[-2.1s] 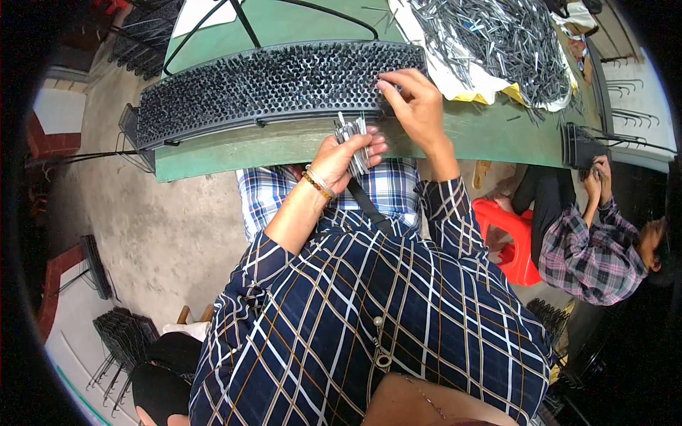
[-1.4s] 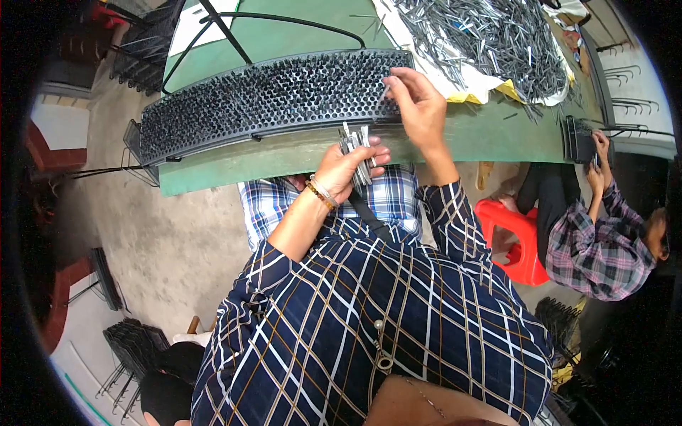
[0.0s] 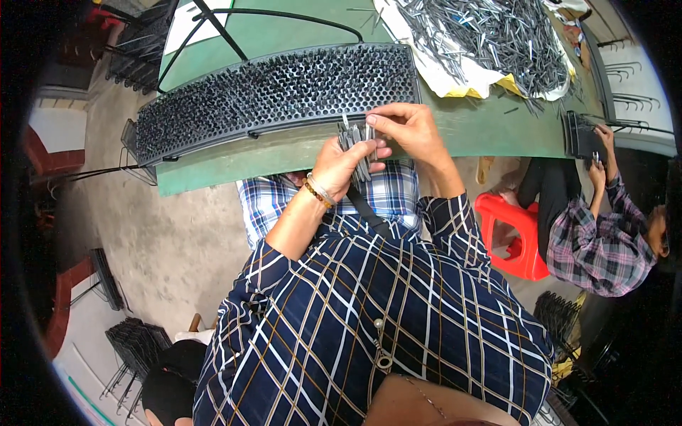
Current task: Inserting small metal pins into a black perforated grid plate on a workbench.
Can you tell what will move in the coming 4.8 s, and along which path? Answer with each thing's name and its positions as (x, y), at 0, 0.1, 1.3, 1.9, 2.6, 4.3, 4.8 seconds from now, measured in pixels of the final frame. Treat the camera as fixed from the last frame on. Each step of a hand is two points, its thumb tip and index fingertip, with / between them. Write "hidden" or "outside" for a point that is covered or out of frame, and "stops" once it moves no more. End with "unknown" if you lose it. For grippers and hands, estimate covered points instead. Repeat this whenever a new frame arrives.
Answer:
right hand: (372, 120)/(369, 118) (376, 117)/(374, 114) (384, 89)/(386, 79) (384, 91)/(384, 82) (384, 108)/(380, 103) (404, 84)/(396, 75) (400, 85)/(395, 76)

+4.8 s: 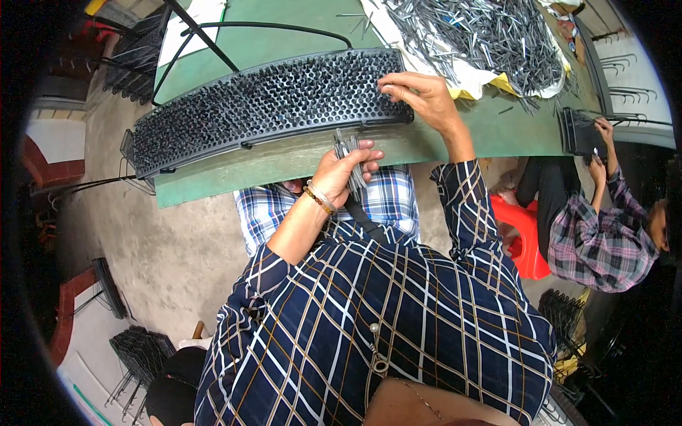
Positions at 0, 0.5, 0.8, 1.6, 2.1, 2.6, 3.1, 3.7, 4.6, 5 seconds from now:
left hand: (368, 151)/(371, 144) (369, 152)/(371, 145) (370, 152)/(373, 146) (376, 148)/(382, 147) (373, 142)/(381, 142) (371, 146)/(376, 147) (375, 151)/(380, 152) (375, 152)/(380, 153) (377, 150)/(383, 151) (377, 146)/(385, 148)
right hand: (388, 89)/(383, 81) (382, 96)/(379, 86) (383, 96)/(382, 87) (380, 132)/(376, 130) (388, 125)/(383, 124) (413, 90)/(410, 85) (407, 82)/(403, 77) (405, 88)/(402, 81) (404, 93)/(404, 84) (395, 115)/(389, 113)

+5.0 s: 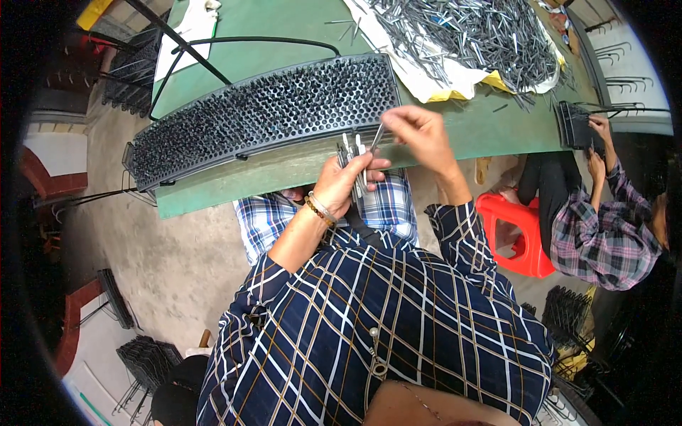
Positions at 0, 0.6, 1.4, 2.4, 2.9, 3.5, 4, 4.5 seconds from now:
bundle of metal pins: (354, 163) (353, 164) (352, 165) (358, 170) (355, 168) (355, 169) (356, 168) (356, 220)
thin metal pin: (377, 137) (402, 92) hidden hidden hidden hidden hidden hidden
thin metal pin: hidden hidden hidden (364, 149) (384, 137) hidden hidden hidden
right hand: (387, 120)/(382, 118) (413, 84)/(414, 78) (407, 83)/(408, 79) (391, 113)/(389, 107) (393, 117)/(388, 117) (388, 92)/(391, 82) (382, 100)/(384, 93) (384, 107)/(385, 99)

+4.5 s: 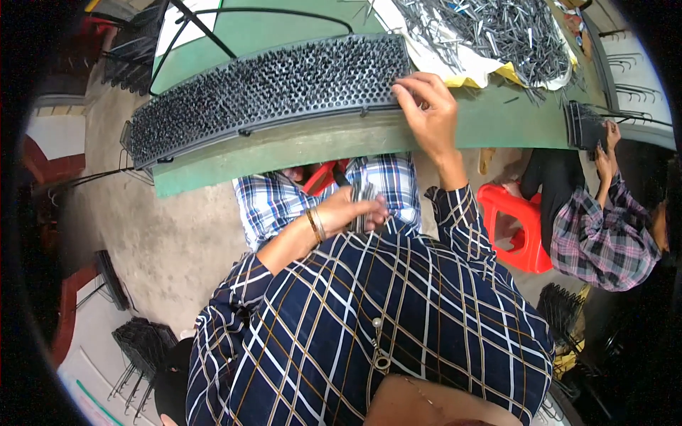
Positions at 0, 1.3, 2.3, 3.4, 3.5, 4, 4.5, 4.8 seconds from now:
bundle of metal pins: (362, 204) (309, 197) (323, 180) (332, 170) (335, 170) (334, 164) (326, 161) (327, 159)
left hand: (380, 205)/(383, 203) (320, 187)/(329, 183) (336, 170)/(346, 166) (345, 160)/(356, 155) (346, 161)/(358, 154) (347, 154)/(359, 149) (341, 150)/(351, 142) (339, 144)/(350, 139)
right hand: (400, 90)/(401, 82) (362, 188)/(364, 183) (339, 161)/(337, 160) (344, 88)/(342, 77) (343, 90)/(340, 79) (349, 103)/(346, 97) (343, 136)/(342, 134) (352, 114)/(350, 112)

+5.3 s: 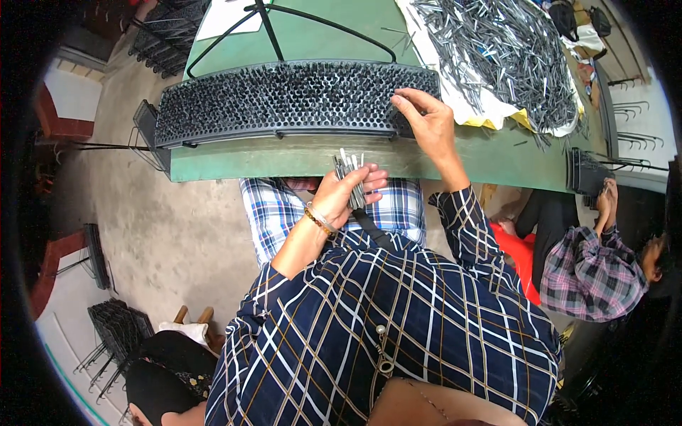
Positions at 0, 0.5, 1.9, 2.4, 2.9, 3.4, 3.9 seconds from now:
right hand: (398, 102)/(399, 95) (400, 101)/(401, 94) (401, 106)/(400, 98) (400, 108)/(398, 100) (391, 115)/(391, 106) (393, 114)/(393, 106) (399, 107)/(401, 102)

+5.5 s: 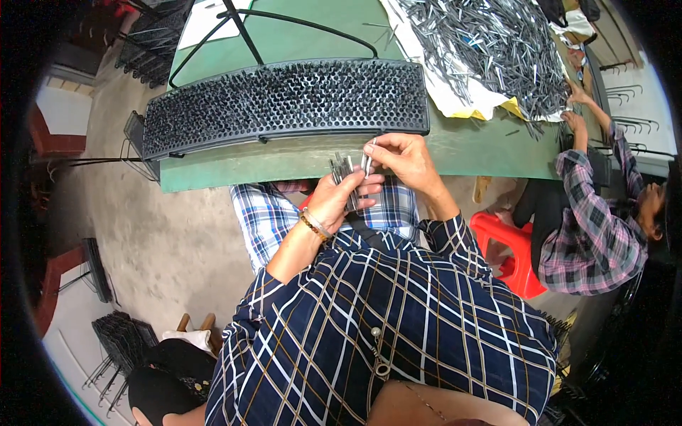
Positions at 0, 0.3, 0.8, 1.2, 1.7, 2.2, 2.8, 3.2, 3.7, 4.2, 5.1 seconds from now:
left hand: (361, 171)/(371, 169) (358, 170)/(367, 168) (349, 166)/(358, 165) (353, 169)/(361, 168) (354, 169)/(362, 169) (357, 171)/(366, 169) (356, 170)/(366, 169) (354, 166)/(363, 163) (352, 174)/(363, 169) (348, 166)/(361, 164) (352, 169)/(361, 167)
right hand: (369, 149)/(367, 149) (368, 149)/(367, 150) (402, 116)/(401, 110) (398, 105)/(400, 100) (397, 109)/(397, 101) (392, 115)/(389, 104) (396, 112)/(393, 99) (361, 135)/(358, 124) (344, 104)/(344, 94) (340, 144)/(339, 138) (346, 115)/(344, 104)

